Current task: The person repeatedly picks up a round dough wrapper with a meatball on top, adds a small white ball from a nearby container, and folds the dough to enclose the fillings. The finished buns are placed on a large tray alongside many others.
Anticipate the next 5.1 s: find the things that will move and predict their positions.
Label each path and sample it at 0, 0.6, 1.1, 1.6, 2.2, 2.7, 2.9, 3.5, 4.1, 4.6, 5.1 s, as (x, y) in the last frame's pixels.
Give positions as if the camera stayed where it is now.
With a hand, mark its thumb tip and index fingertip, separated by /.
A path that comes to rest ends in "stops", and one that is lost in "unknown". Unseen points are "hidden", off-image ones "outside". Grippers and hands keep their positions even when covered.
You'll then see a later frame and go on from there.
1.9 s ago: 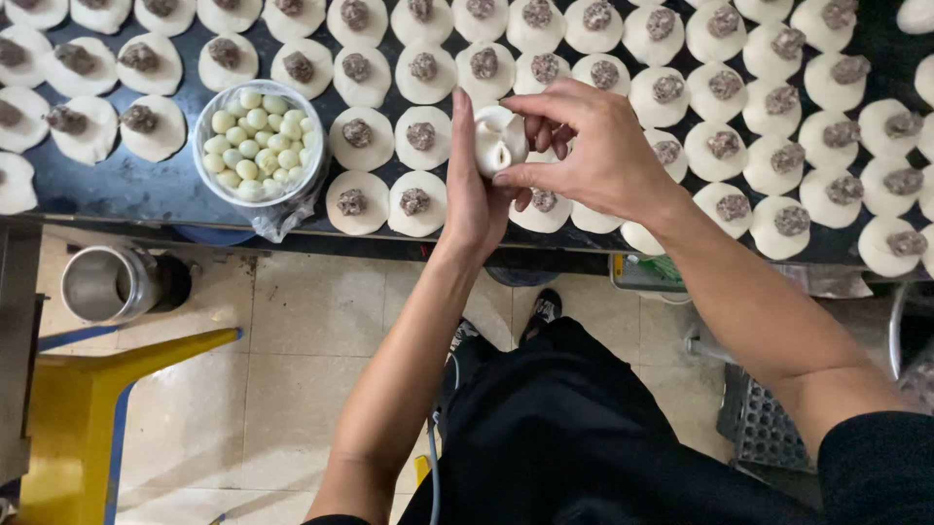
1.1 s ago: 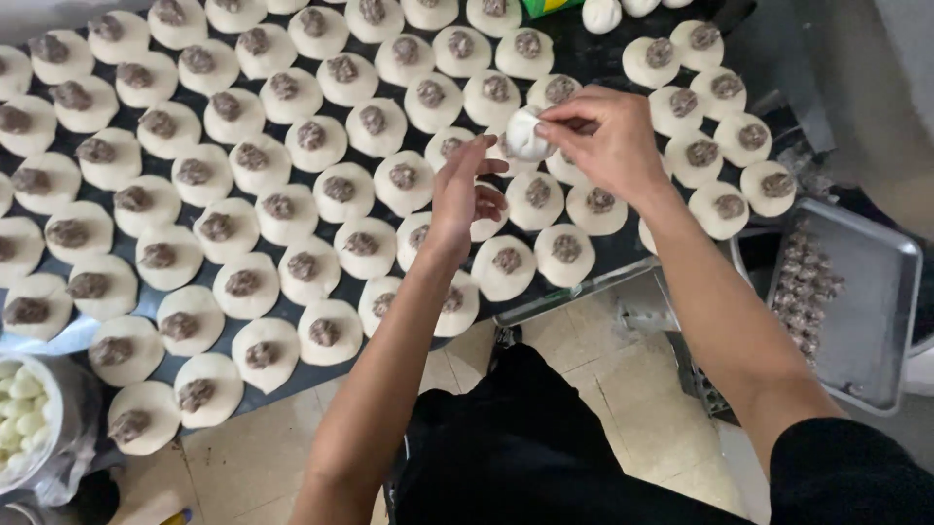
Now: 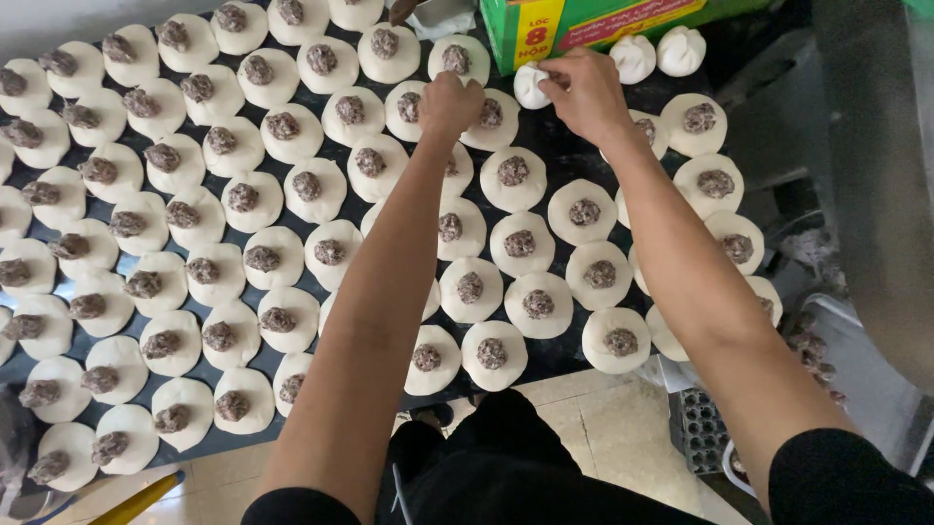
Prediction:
pleated white bun: (533, 86) (533, 85) (563, 79) stops
dough wrapper with meatball: (490, 118) (502, 109) (359, 220) (188, 414) (187, 429) (168, 436) (150, 447) (149, 414) (205, 372) (231, 369) (233, 357)
small white egg: hidden hidden hidden hidden (76, 482) outside outside outside (63, 501) (87, 492) (111, 470)
left hand: (478, 80)/(459, 90) (519, 134)/(493, 100) (271, 261)/(305, 241) outside/(70, 509) outside outside outside outside (59, 511)/(74, 474) (91, 510)/(115, 469) (114, 487)/(115, 443)
right hand: (542, 84)/(543, 66) (550, 88)/(548, 69) (333, 203)/(321, 193) (39, 486)/(19, 478) (83, 487)/(62, 470) outside outside outside (79, 518)/(62, 500) (100, 497)/(79, 487) (110, 499)/(87, 496)

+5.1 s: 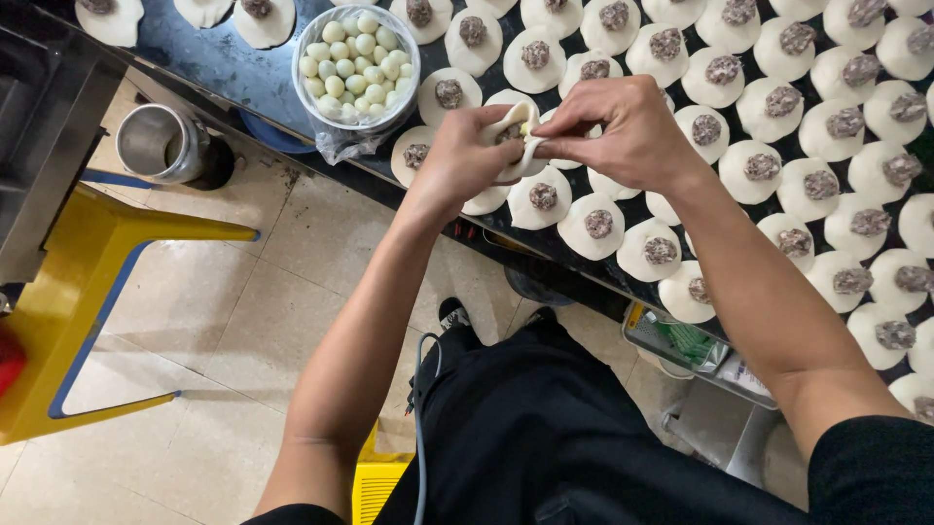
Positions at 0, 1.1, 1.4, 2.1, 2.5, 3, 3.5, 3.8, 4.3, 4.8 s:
dough wrapper with meatball: (512, 140) (542, 125) (534, 148) (573, 132) (704, 147) outside outside outside outside outside
dough wrapper with meatball: (869, 79) (869, 79) (869, 79) (869, 79) (869, 79) (869, 79) (869, 79) (886, 95) outside (781, 101)
left hand: (527, 143)/(530, 113) (499, 95)/(535, 105) (532, 126)/(550, 105) (535, 81)/(597, 126) (722, 114)/(732, 123) outside/(916, 114) outside/(927, 39) outside outside (896, 55)/(898, 61)
right hand: (542, 147)/(537, 129) (563, 118)/(567, 99) (556, 143)/(553, 125) (567, 178)/(590, 95) (716, 160)/(727, 141) outside outside outside outside outside

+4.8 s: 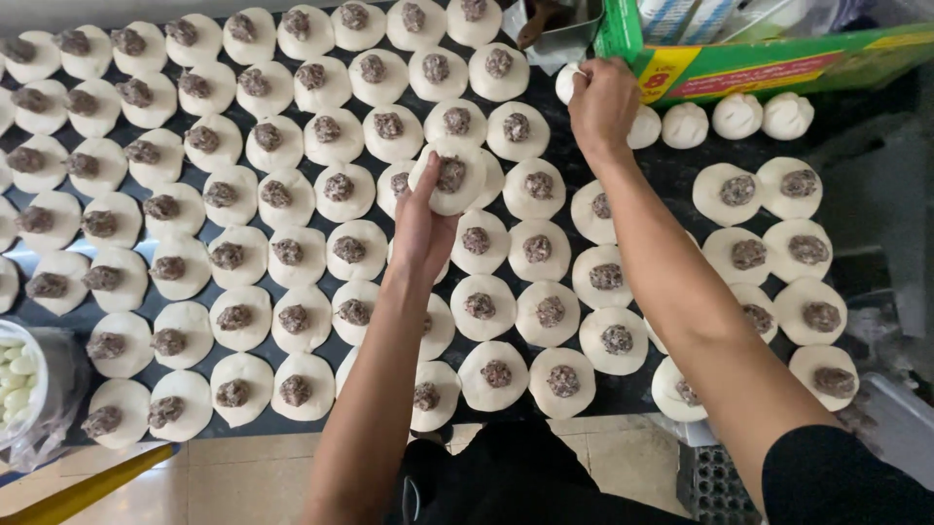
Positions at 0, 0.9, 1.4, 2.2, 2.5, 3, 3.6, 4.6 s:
dough wrapper with meatball: (450, 175) (256, 321) (158, 431) (170, 377) (167, 374) (194, 361) (234, 355) (248, 347)
small white egg: hidden hidden (158, 338) (112, 412) (114, 399) (128, 394) (195, 373) hidden
left hand: (428, 159)/(448, 150) (214, 341)/(230, 318) (57, 483)/(101, 434) (124, 411)/(134, 384) (108, 407)/(118, 381) (123, 401)/(136, 374) (183, 376)/(210, 352) (195, 374)/(202, 342)
right hand: (578, 75)/(584, 68) (258, 272)/(247, 263) (163, 343)/(143, 336) (137, 415)/(105, 410) (162, 408)/(132, 402) (189, 382)/(184, 355) (214, 376)/(211, 360) (215, 375)/(206, 358)

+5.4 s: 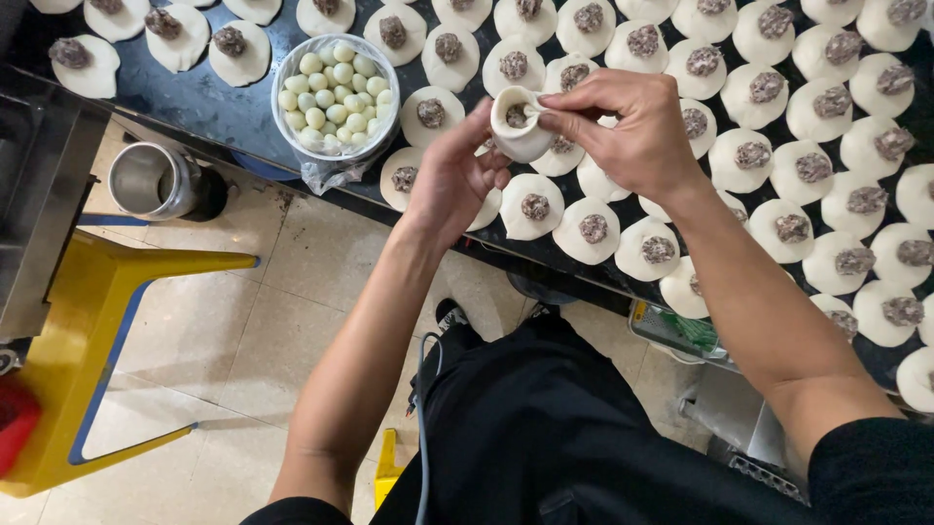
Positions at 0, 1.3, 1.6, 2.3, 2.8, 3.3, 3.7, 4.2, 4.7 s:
dough wrapper with meatball: (521, 124) (561, 147) (647, 150) (907, 111) outside outside stops
dough wrapper with meatball: hidden outside outside outside outside outside outside outside (531, 121)
left hand: (483, 101)/(514, 105) (576, 109)/(588, 118) (667, 112)/(676, 125) (873, 64)/(858, 87) (918, 118)/(908, 128) outside/(907, 120) (925, 184)/(930, 137) outside (503, 98)/(524, 88)
right hand: (540, 121)/(543, 101) (569, 163)/(579, 133) (666, 157)/(670, 144) outside outside outside outside outside (569, 78)/(544, 87)

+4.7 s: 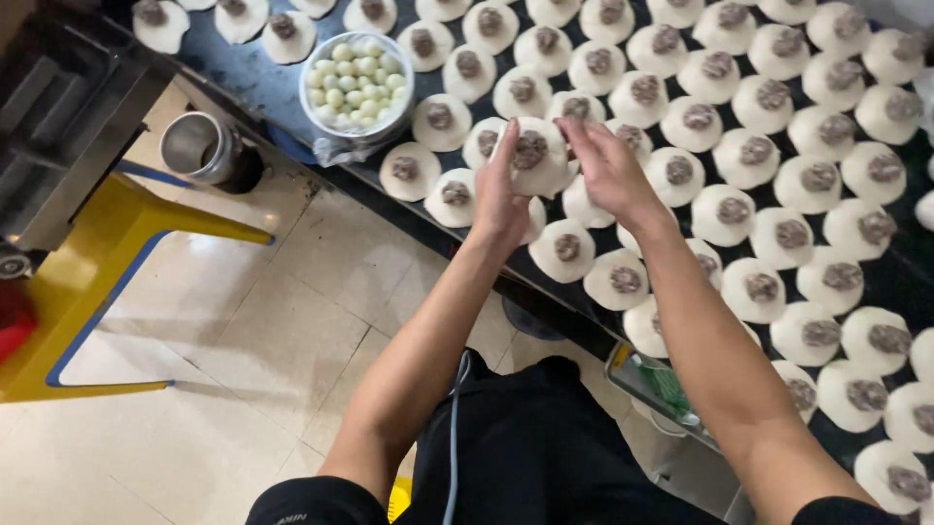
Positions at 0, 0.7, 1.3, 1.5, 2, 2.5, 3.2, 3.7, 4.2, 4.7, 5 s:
dough wrapper with meatball: (531, 155) (405, 185) (426, 155) (440, 154) (442, 163) (453, 156) (502, 161) (543, 184) (555, 184) (569, 173) (572, 190)
small white egg: hidden (434, 131) (428, 151) (434, 150) (450, 149) (465, 148) (514, 159) hidden hidden hidden hidden
left hand: (510, 128)/(534, 124) (375, 160)/(405, 154) (436, 148)/(443, 136) (441, 145)/(452, 133) (446, 150)/(457, 136) (457, 149)/(462, 138) (514, 157)/(514, 137) (551, 175)/(567, 168) (566, 177)/(575, 170) (558, 156)/(580, 154) (564, 175)/(592, 169)
right hand: (574, 122)/(552, 127) (425, 134)/(430, 115) (445, 165)/(439, 143) (445, 169)/(443, 138) (456, 168)/(452, 136) (498, 176)/(482, 147) (539, 177)/(545, 152) (571, 189)/(572, 159) (570, 192)/(573, 176) (577, 192)/(583, 176) (587, 186)/(592, 163)

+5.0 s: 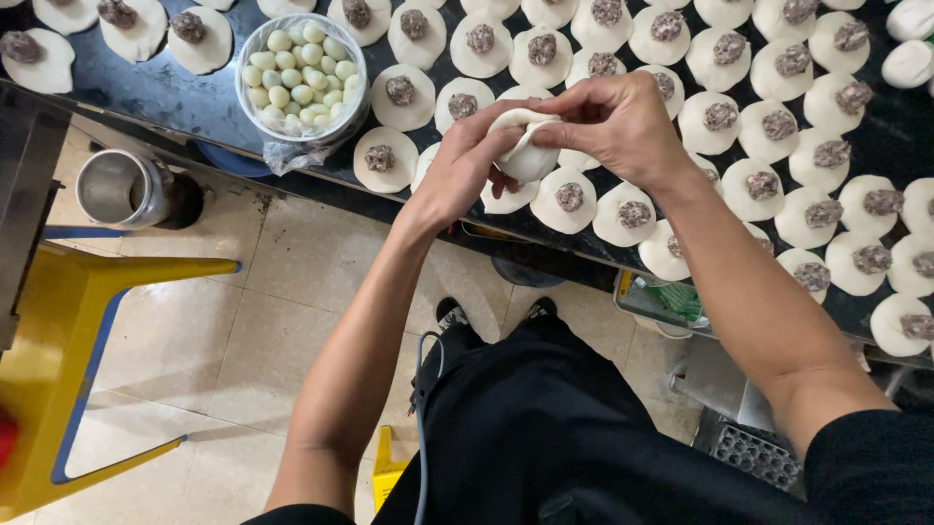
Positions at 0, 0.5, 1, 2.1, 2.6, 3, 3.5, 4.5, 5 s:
dough wrapper with meatball: (524, 144) (511, 151) (542, 142) (929, 89) (929, 57) (929, 62) (929, 62) (929, 62) hidden
dough wrapper with meatball: (873, 207) (873, 207) (873, 207) (873, 207) (873, 207) (873, 207) (888, 177) (612, 51) (389, 162)
left hand: (511, 130)/(539, 114) (504, 129)/(533, 108) (509, 82)/(565, 135) (855, 100)/(839, 114) (877, 117)/(860, 125) (885, 161)/(847, 147) (873, 207)/(896, 154) (560, 24)/(610, 19) (371, 147)/(380, 132)
right hand: (538, 134)/(537, 108) (530, 148)/(526, 128) (565, 157)/(563, 110) (931, 86)/outside (931, 56)/outside (907, 158)/(891, 131) (913, 166)/(915, 138) (697, 31)/(632, 48) (384, 83)/(366, 75)

